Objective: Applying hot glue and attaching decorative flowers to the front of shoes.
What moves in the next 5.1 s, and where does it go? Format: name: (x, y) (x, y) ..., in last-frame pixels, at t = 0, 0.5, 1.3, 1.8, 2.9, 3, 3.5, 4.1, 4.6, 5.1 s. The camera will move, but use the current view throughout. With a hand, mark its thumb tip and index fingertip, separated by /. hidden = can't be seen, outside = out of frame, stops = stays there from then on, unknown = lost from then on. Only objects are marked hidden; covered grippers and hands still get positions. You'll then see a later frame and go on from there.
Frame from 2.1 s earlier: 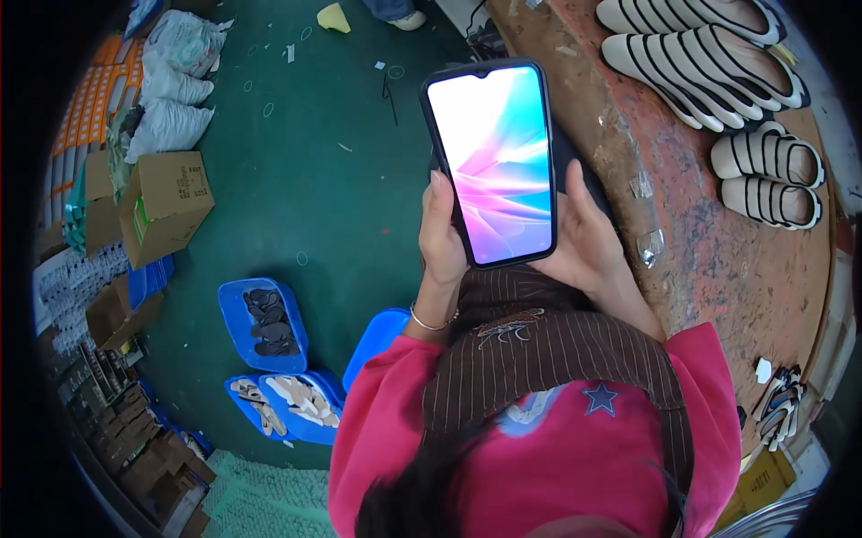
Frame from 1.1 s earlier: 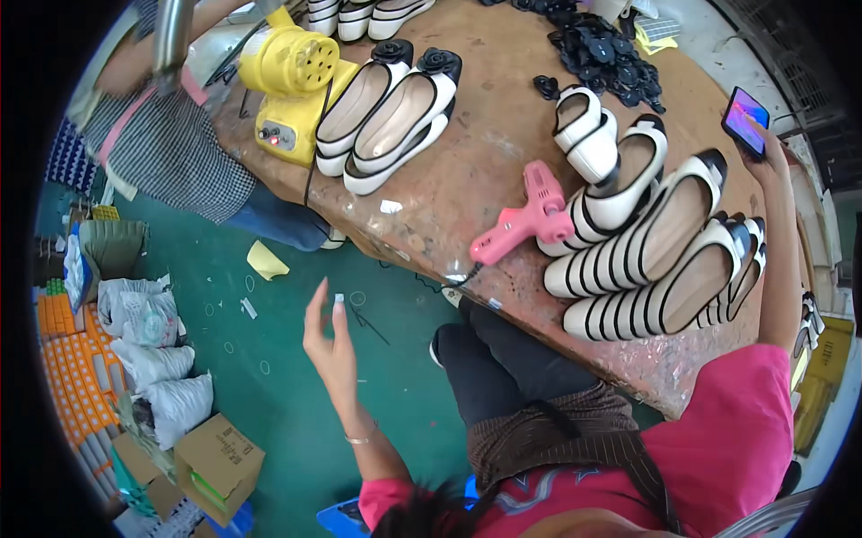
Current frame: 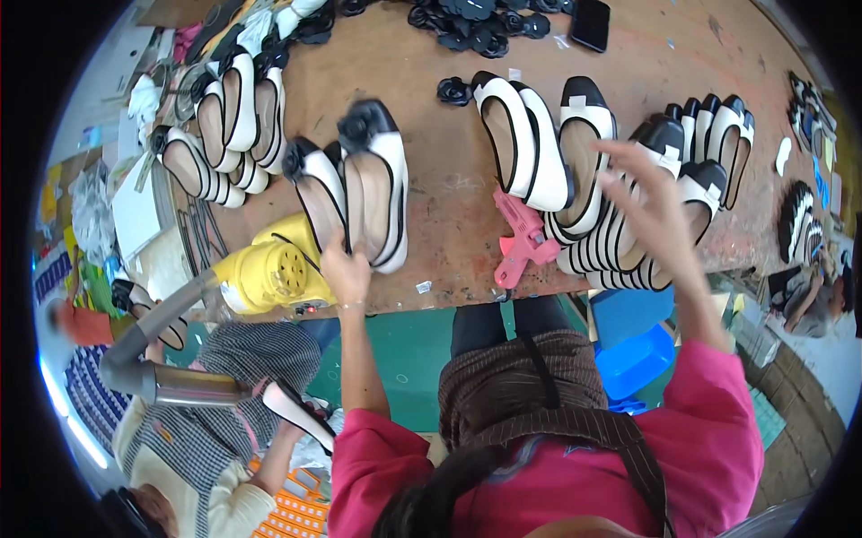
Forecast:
pink hot glue gun: (523, 235) (523, 235) (523, 235) (523, 235) (523, 235) (523, 235) (552, 273) (530, 217) (449, 121) (486, 116)
stack of white shoes with black flowers: (350, 191) (317, 72) (341, 83) stops
white flat shoe with black toe: (502, 134) (500, 124) (370, 233) (345, 252) (361, 259) stops
white flat shoe with black toe: (541, 148) (534, 120) (404, 230) (389, 231) stops
white flat shoe with black toe: hidden hidden (565, 169) (444, 193) (434, 225) stops
white flat shoe with black toe: (586, 155) (586, 155) (602, 158) (510, 189) (478, 216) stops
left hand: (359, 240)/(346, 232) (312, 107)/(297, 100) (373, 247)/(374, 239) (345, 275)/(349, 263) (430, 245)/(401, 230) (447, 251)/(416, 234) (463, 251)/(446, 240) (491, 255)/(498, 226) (479, 180)/(467, 162) (508, 176)/(502, 161)
right hand: (603, 175)/(598, 148) (520, 158)/(539, 129) (565, 209)/(573, 203) (481, 271)/(486, 273) (483, 279)/(487, 275) (512, 286)/(520, 280) (530, 294)/(542, 279) (514, 258)/(519, 232) outside outside

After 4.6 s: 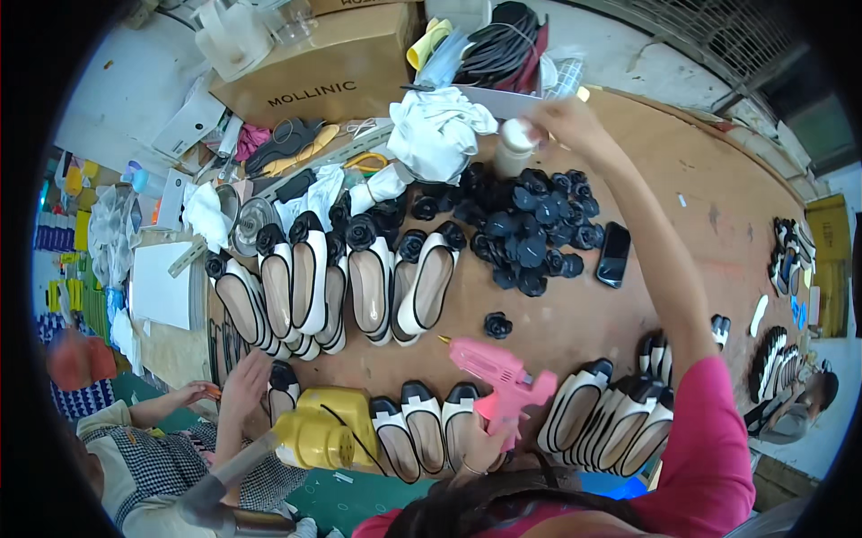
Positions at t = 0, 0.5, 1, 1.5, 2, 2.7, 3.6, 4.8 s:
pink hot glue gun: (502, 379) (525, 367) (525, 381) (502, 399) (508, 464) (519, 521) (508, 485) (533, 445)
translucent glue stick: hidden hidden hidden (730, 217) (585, 465) (582, 520) (603, 525) (580, 494)
left hand: (515, 420)/(507, 403) (534, 415)/(530, 400) (535, 429)/(527, 410) (507, 436)/(500, 411) (503, 489)/(510, 464) (510, 533)/(522, 514) (508, 509)/(512, 486) (440, 457)/(427, 440)
right hand: (527, 112)/(534, 130) (453, 44)/(458, 50) (441, 61)/(451, 66) (725, 278)/(680, 218) (601, 520)/(603, 502) outside/(610, 537) (525, 536)/(542, 509) (525, 466)/(525, 453)

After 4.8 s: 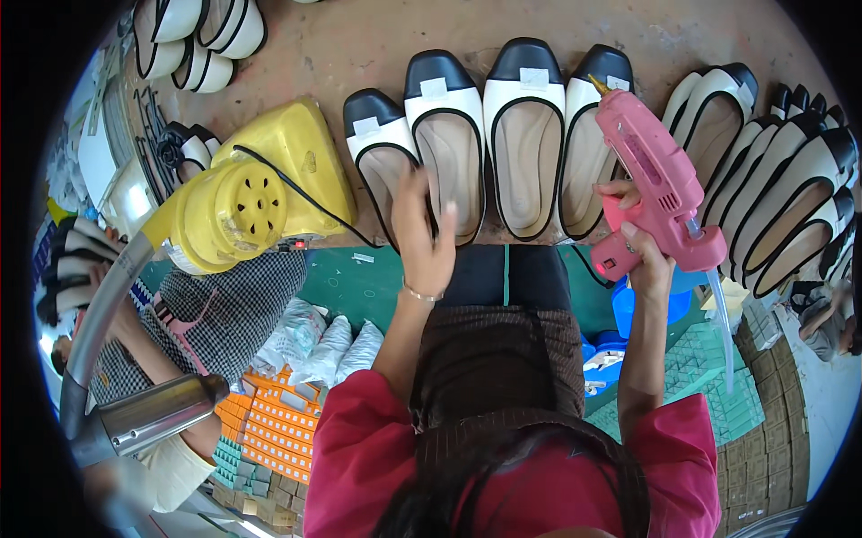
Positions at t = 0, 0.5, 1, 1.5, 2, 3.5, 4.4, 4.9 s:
pink hot glue gun: (656, 182) (488, 173) (439, 164) (446, 159) (479, 170) (614, 174) (657, 199) (666, 193)
translucent glue stick: (722, 323) (685, 302) (599, 317) (605, 308) (689, 285) (711, 349) (749, 356) (729, 361)
white flat shoe with black toe: (384, 164) (379, 150) (384, 146) (385, 146) (380, 150) (385, 162) stops
left hand: (455, 206)/(428, 173) (400, 159)/(367, 139) (410, 158)/(387, 127) (413, 156)/(387, 121) (403, 163)/(386, 138) (542, 142)/(535, 107) (542, 134)/(539, 104) (618, 161)/(620, 131)
right hand: (625, 233)/(623, 203) (492, 219)/(486, 197) (446, 199)/(457, 190) (453, 192)/(466, 185) (478, 219)/(480, 217) (590, 215)/(595, 217) (626, 243)/(628, 230) (637, 224)/(643, 211)

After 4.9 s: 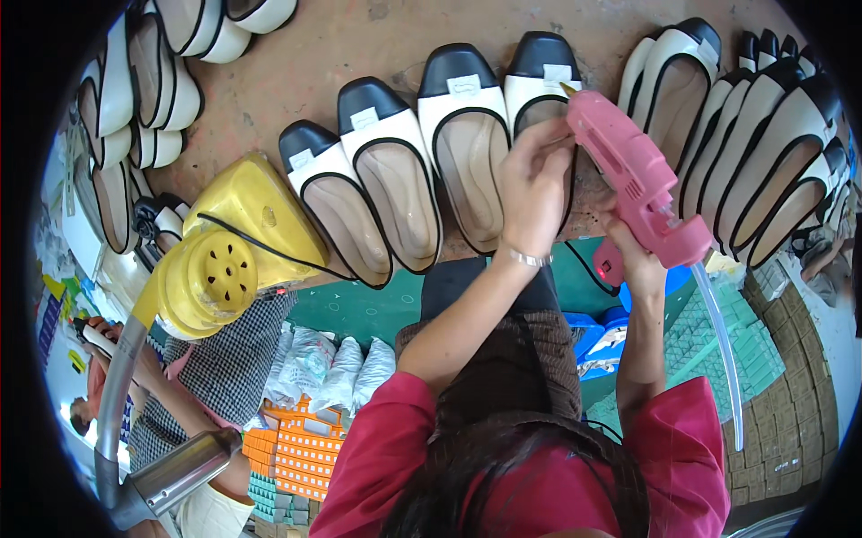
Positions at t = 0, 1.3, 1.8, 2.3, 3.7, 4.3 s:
pink hot glue gun: (630, 178) (623, 167) (629, 167) (645, 172) (633, 118) (633, 118)
translucent glue stick: (723, 350) (712, 339) (710, 343) (678, 315) (718, 233) (718, 233)
left hand: (570, 155)/(568, 120) (564, 132)/(557, 94) (566, 130)/(560, 91) (561, 173)/(549, 129) (559, 240)/(566, 205) (465, 196)/(460, 158)
right hand: (604, 217)/(608, 202) (596, 210)/(599, 204) (599, 205)/(604, 206) (604, 192)/(607, 169) (632, 189)/(647, 176) outside

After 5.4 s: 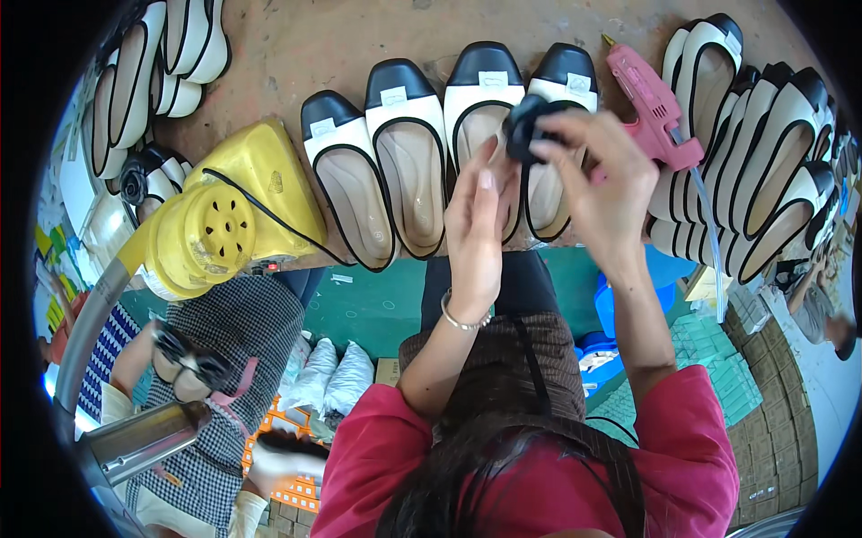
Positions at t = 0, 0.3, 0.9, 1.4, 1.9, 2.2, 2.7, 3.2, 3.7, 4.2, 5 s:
black decorative flower: (533, 130) (491, 78) stops
black decorative flower: hidden hidden hidden hidden outside outside (521, 148) (552, 160) (584, 78) (571, 70) (567, 76)
black decorative flower: hidden hidden hidden hidden outside outside outside outside outside outside (400, 34)
left hand: (483, 169)/(496, 145) (494, 118)/(494, 96) (475, 110)/(490, 113) (487, 158)/(481, 131) unknown
right hand: (546, 147)/(552, 123) (505, 90)/(507, 73) outside outside outside outside (566, 179)/(567, 155) (560, 179)/(563, 159) (586, 96)/(589, 79) (580, 95)/(580, 76) (429, 38)/(420, 13)

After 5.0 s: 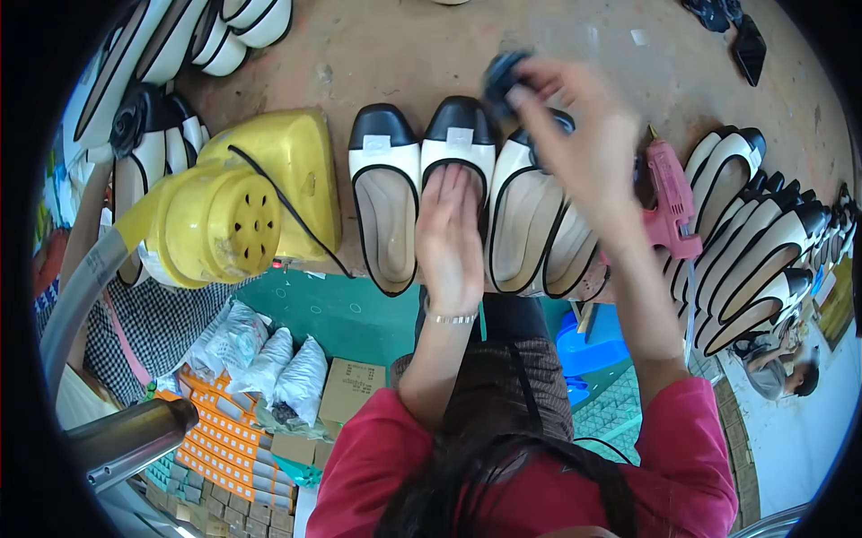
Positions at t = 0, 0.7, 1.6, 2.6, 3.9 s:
white flat shoe with black toe: (455, 182) (450, 194) (450, 192) (448, 216) (457, 183)
white flat shoe with black toe: (576, 235) (576, 235) (576, 235) (576, 235) (598, 217)
black decorative flower: (506, 83) (460, 140) (459, 150) (466, 127) (453, 122)
left hand: (449, 193)/(446, 165) (440, 154)/(460, 152) (413, 174)/(449, 146) (388, 166)/(386, 156) (482, 235)/(471, 221)
right hand: (527, 96)/(530, 70) (483, 130)/(481, 116) (463, 163)/(484, 109) (403, 155)/(379, 138) (532, 246)/(561, 219)

